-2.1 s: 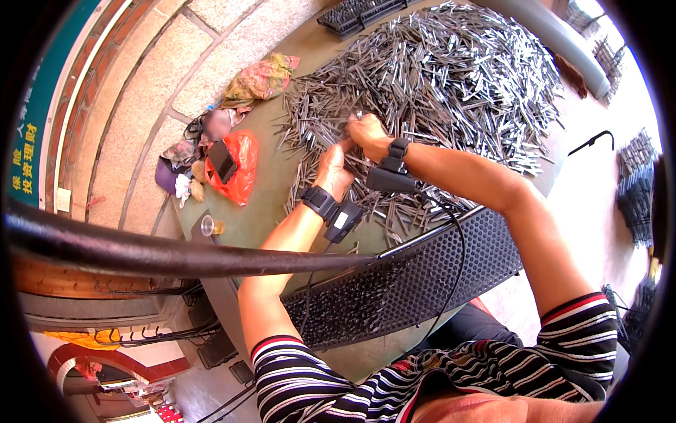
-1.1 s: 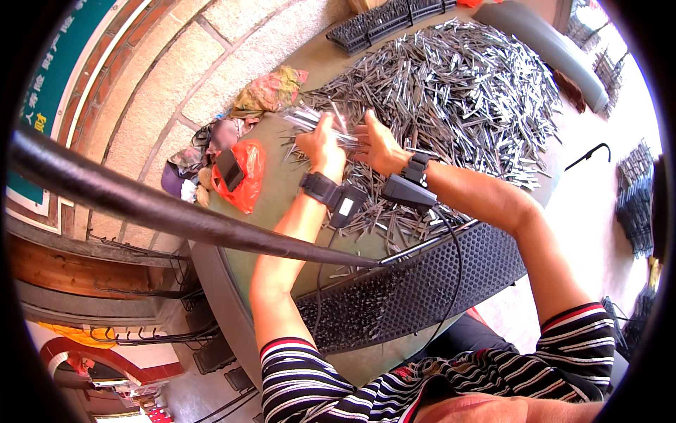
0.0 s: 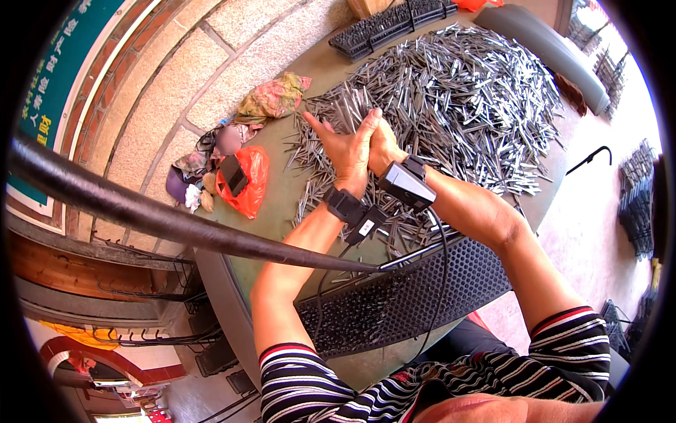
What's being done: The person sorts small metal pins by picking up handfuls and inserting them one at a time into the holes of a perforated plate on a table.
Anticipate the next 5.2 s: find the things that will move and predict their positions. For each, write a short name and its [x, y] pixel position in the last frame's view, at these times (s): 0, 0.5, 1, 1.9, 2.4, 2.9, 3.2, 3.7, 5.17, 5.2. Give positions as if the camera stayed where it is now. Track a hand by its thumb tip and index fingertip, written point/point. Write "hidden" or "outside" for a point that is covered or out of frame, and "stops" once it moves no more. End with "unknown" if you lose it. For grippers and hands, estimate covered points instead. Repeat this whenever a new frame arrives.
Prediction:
bundle of metal pins: [350, 112] [348, 117] [330, 113] [260, 172] [386, 360] [417, 367] [418, 358] [421, 344] [395, 340] [395, 341]
left hand: [375, 114]/[307, 114] [367, 116]/[363, 122] [348, 109]/[343, 109] [275, 169]/[275, 164] [409, 368]/[409, 348] [434, 373]/[434, 357] [433, 368]/[433, 348] [429, 342]/[438, 328] [414, 340]/[408, 332] [413, 340]/[407, 332]
right hand: [347, 140]/[352, 129] [353, 147]/[354, 132] [350, 119]/[341, 120] [430, 105]/[407, 115] [415, 314]/[383, 338] [400, 354]/[397, 352] [406, 344]/[404, 337] [408, 332]/[409, 328] [416, 272]/[420, 264] [414, 272]/[418, 264]

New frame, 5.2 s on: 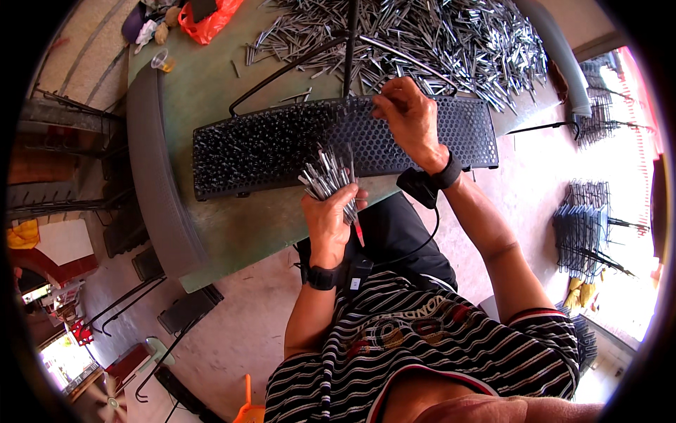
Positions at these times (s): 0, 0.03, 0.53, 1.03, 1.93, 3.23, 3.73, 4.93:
bundle of metal pins: [332, 181] [331, 181] [326, 179] [339, 176] [339, 165] [340, 178] [332, 178] [337, 180]
left hand: [355, 184]/[348, 175] [354, 184]/[347, 174] [351, 178]/[343, 173] [366, 180]/[357, 168] [366, 169]/[356, 156] [363, 183]/[357, 172] [353, 179]/[348, 172] [360, 178]/[354, 173]
right hand: [378, 98]/[384, 92] [376, 99]/[382, 92] [361, 102]/[367, 99] [382, 103]/[382, 107] [378, 127]/[376, 131] [390, 93]/[395, 86] [380, 95]/[383, 94] [368, 135]/[368, 140]

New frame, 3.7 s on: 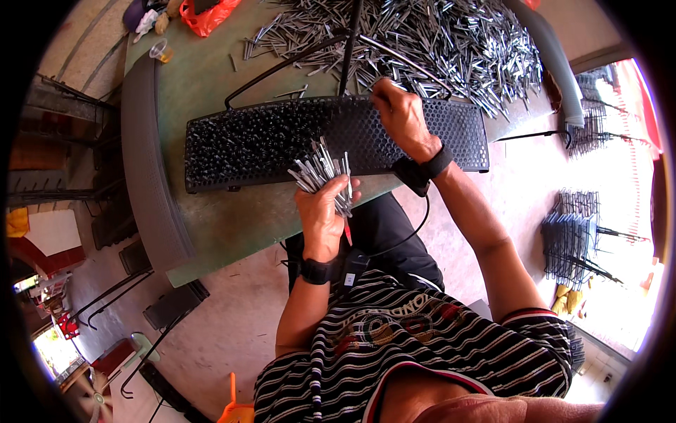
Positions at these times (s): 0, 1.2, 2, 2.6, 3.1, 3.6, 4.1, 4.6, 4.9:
right hand: [375, 96]/[378, 95] [361, 134]/[361, 140] [357, 152]/[352, 153] [382, 100]/[381, 95] [365, 107]/[366, 105] [368, 105]/[370, 99] [363, 107]/[363, 102] [344, 149]/[347, 150] [360, 107]/[366, 100]

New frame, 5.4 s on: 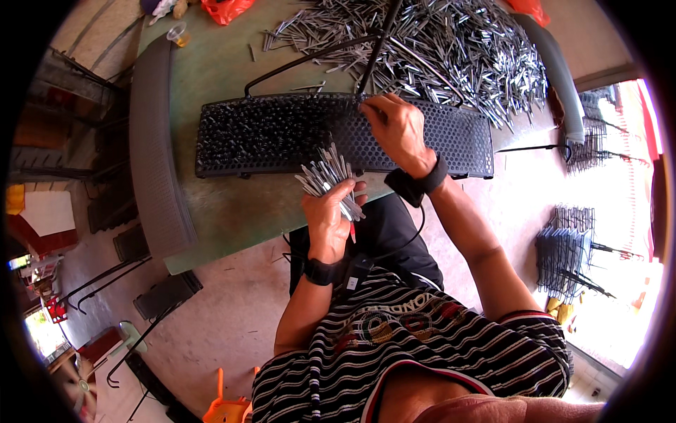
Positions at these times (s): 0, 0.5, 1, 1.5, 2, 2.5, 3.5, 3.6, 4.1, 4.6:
bundle of metal pins: [330, 180] [336, 187] [334, 191] [315, 195] [317, 193] [320, 192] stops
left hand: [352, 180]/[344, 173] [359, 186]/[352, 176] [353, 193]/[348, 185] [334, 193]/[328, 186] [334, 191]/[330, 183] [339, 189]/[333, 183] [337, 188]/[333, 183] [337, 188]/[332, 183] [338, 186]/[331, 182] [342, 185]/[336, 179]
right hand: [366, 111]/[368, 108] [369, 120]/[366, 127] [376, 106]/[377, 103] [367, 160]/[354, 145] [371, 150]/[365, 141] [358, 113]/[366, 108] [357, 116]/[362, 108] [355, 117]/[359, 109] [347, 119]/[350, 116] [359, 121]/[364, 117]

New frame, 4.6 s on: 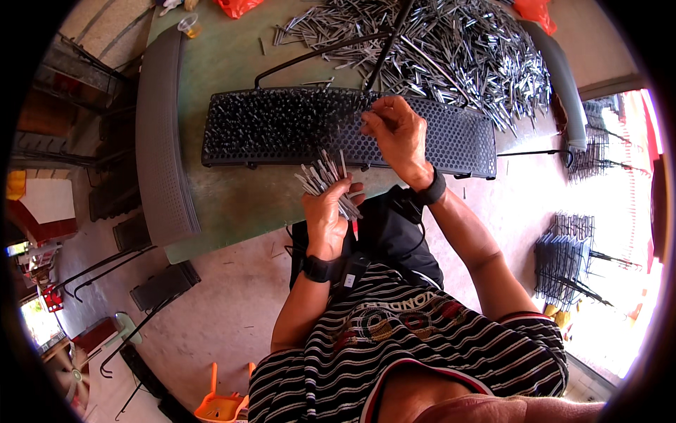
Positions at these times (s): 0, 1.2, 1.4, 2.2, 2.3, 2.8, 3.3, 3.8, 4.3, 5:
bundle of metal pins: [328, 182] [320, 185] [320, 185] [322, 186] [322, 186] [328, 186] [324, 189] [331, 188] [317, 197] [325, 195]
left hand: [348, 179]/[342, 173] [341, 181]/[335, 175] [342, 181]/[334, 174] [344, 184]/[336, 176] [343, 185]/[336, 179] [348, 184]/[344, 175] [345, 186]/[339, 180] [349, 185]/[348, 175] [337, 190]/[333, 186] [345, 193]/[342, 188]
right hand: [368, 116]/[372, 113] [355, 126]/[355, 121] [352, 125]/[351, 122] [354, 128]/[358, 124] [352, 131]/[355, 127] [361, 122]/[361, 119] [345, 136]/[348, 132] [352, 148]/[352, 156] [357, 126]/[361, 122] [340, 152]/[341, 154]

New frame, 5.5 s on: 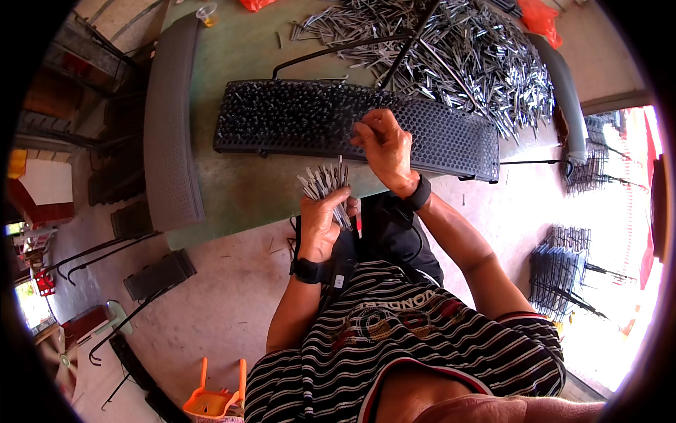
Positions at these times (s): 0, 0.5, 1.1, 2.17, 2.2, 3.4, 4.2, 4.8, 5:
bundle of metal pins: [327, 189] [338, 187] [357, 174] [351, 174] [351, 174] [347, 178] [349, 177] [342, 176] [339, 176]
left hand: [347, 187]/[343, 185] [358, 189]/[353, 183] [375, 174]/[372, 166] [371, 171]/[368, 161] [372, 172]/[368, 161] [365, 178]/[362, 172] [369, 174]/[365, 167] [360, 177]/[356, 163] [358, 177]/[355, 164]
right hand: [360, 127]/[364, 122] [363, 135]/[368, 137] [381, 137]/[375, 140] [380, 139]/[378, 141] [384, 132]/[381, 134] [390, 110]/[395, 106] [375, 136]/[374, 138] [382, 117]/[385, 109] [375, 123]/[375, 118]

